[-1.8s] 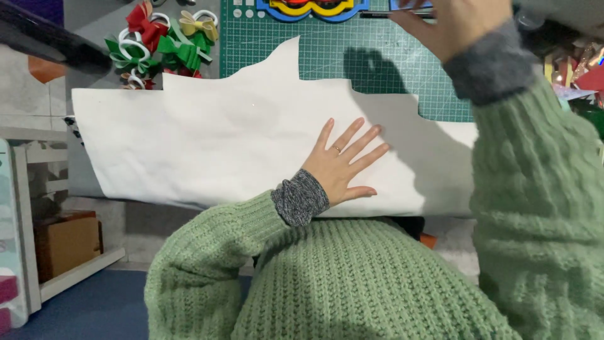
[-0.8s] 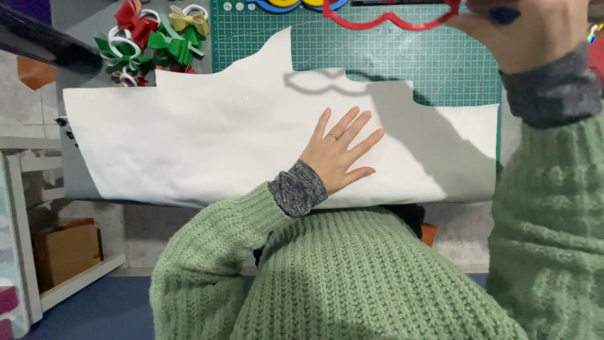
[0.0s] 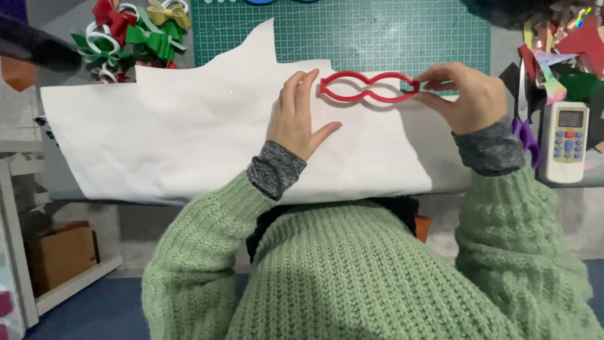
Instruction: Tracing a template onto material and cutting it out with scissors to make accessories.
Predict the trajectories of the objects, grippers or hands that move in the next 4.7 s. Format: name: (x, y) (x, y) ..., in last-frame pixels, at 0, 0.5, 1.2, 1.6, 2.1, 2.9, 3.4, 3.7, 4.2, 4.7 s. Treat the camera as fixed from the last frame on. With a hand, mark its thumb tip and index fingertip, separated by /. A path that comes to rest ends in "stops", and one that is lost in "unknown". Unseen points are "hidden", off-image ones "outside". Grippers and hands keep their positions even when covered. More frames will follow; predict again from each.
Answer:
red bow-shaped template: (368, 87) (357, 90) (357, 84) (358, 85) (358, 87) (484, 83) (435, 116) (438, 112) stops
left hand: (339, 126)/(312, 70) (324, 114)/(317, 65) (324, 101)/(314, 73) (325, 101)/(316, 73) (327, 103)/(316, 76) (328, 109)/(319, 70) (383, 122)/(387, 98) (404, 124)/(397, 98) stops
right hand: (418, 94)/(427, 75) (404, 90)/(417, 61) (403, 87)/(417, 59) (403, 89)/(418, 61) (406, 89)/(418, 62) (547, 101)/(571, 84) (482, 123)/(494, 107) (484, 116)/(496, 100) (484, 115)/(500, 97) (487, 116)/(504, 97)

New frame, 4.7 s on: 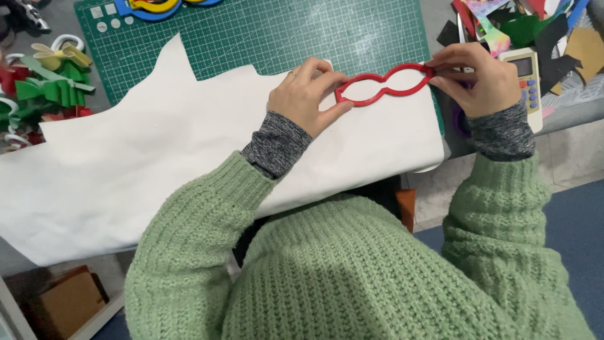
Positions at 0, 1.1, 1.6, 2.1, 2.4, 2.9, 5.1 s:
left hand: (350, 106)/(339, 82) (350, 108)/(339, 83) (350, 108)/(339, 85) (350, 105)/(340, 83) (350, 104)/(340, 80) (351, 106)/(341, 83) (369, 106)/(361, 85)
right hand: (431, 79)/(443, 55) (433, 78)/(445, 54) (431, 79)/(440, 51) (425, 87)/(426, 68) (424, 87)/(427, 66) (421, 91)/(425, 67) unknown

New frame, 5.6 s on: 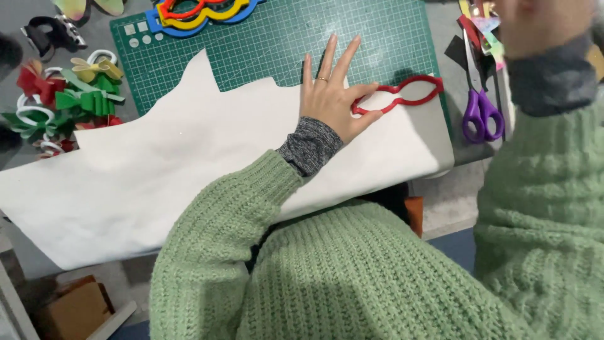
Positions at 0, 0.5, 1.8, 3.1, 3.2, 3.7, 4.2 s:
black pencil: hidden (480, 138) (427, 94) (448, 48) (446, 47) (457, 46) (437, 66)
left hand: (379, 113)/(372, 92) (377, 111)/(370, 92) (365, 105)/(373, 88) (379, 109)/(372, 87) (379, 109)/(372, 87) (378, 110)/(372, 88) (374, 110)/(368, 94)
right hand: (534, 6)/(515, 9) (466, 115)/(470, 105) (372, 96)/(392, 91) (403, 80)/(419, 70) (405, 77)/(422, 65) (412, 72)/(430, 66) (397, 84)/(409, 71)

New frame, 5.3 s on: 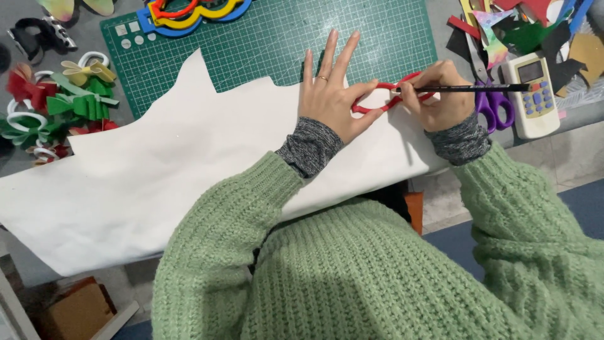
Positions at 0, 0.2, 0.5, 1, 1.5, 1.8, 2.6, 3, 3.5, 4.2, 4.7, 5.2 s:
black pencil: (459, 89) (467, 84) (478, 78) (462, 98) (457, 96) (453, 101) (531, 97) (498, 69) (486, 74) (512, 76) (491, 70) (488, 68)
left hand: (379, 109)/(372, 90) (379, 109)/(372, 89) (379, 110)/(373, 88) (379, 110)/(372, 90) (383, 109)/(372, 88) (399, 110)/(387, 77) (413, 100)/(412, 77) stops
right hand: (402, 84)/(423, 80) (408, 82)/(427, 80) (418, 77)/(435, 79) (442, 82)/(446, 60) (433, 97)/(435, 68) (432, 99)/(436, 71) (472, 70)/(463, 58) (441, 76)/(460, 72) (431, 77)/(450, 73) (454, 69)/(476, 72) (434, 76)/(452, 75) (430, 77)/(447, 75)

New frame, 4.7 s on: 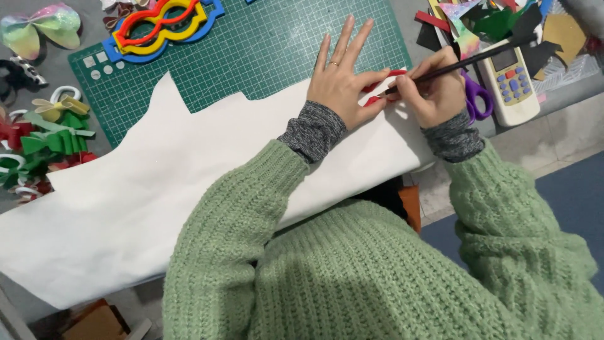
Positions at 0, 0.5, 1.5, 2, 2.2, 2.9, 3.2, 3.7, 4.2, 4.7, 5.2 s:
red bow-shaped template: (370, 93) (369, 94) (371, 95) (372, 90) (373, 91) (380, 119) (378, 115) stops
black pencil: (459, 64) (456, 62) (437, 93) (427, 87) (429, 89) (439, 114) (438, 107) (452, 108) stops
left hand: (385, 100)/(385, 77) (386, 100)/(386, 76) (388, 103)/(385, 78) (361, 127)/(346, 80) (346, 141)/(330, 101) (353, 149)/(333, 115) (349, 140)/(338, 115) (349, 135)/(336, 111) (350, 135)/(338, 111) stops
right hand: (405, 76)/(422, 73) (401, 77)/(418, 74) (423, 80)/(410, 58) (403, 98)/(402, 63) (403, 98)/(398, 62) (413, 124)/(407, 92) (411, 118)/(411, 84) (420, 103)/(425, 83) stops

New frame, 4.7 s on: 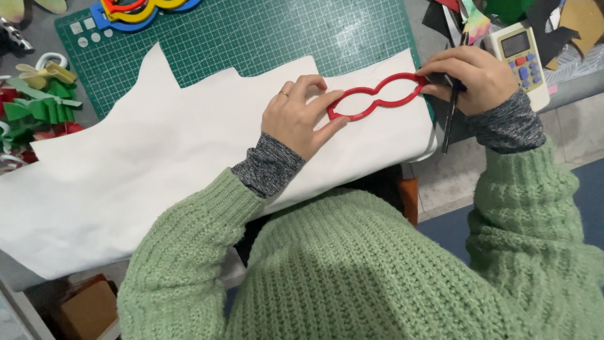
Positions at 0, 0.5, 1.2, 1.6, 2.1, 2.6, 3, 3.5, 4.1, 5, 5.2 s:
black pencil: (455, 95) (455, 94) (456, 95) (454, 93) (486, 61) (407, 92) (405, 94) (414, 69) (430, 45) (414, 86) (412, 88)
left hand: (345, 120)/(335, 92) (346, 120)/(336, 91) (348, 120)/(336, 93) (356, 122)/(349, 93) (360, 119)/(352, 99) (347, 115)/(353, 97) (346, 118)/(354, 96) (356, 117)/(354, 95) (359, 120)/(352, 97) (353, 117)/(355, 95) (352, 115)/(356, 95)
right hand: (424, 92)/(428, 70) (423, 92)/(429, 70) (425, 92)/(429, 70) (426, 91)/(425, 70) (420, 76)/(434, 64) (354, 103)/(370, 96) (349, 104)/(365, 97) (362, 101)/(374, 91) (388, 80)/(400, 71) (360, 99)/(376, 93) (358, 101)/(373, 94)

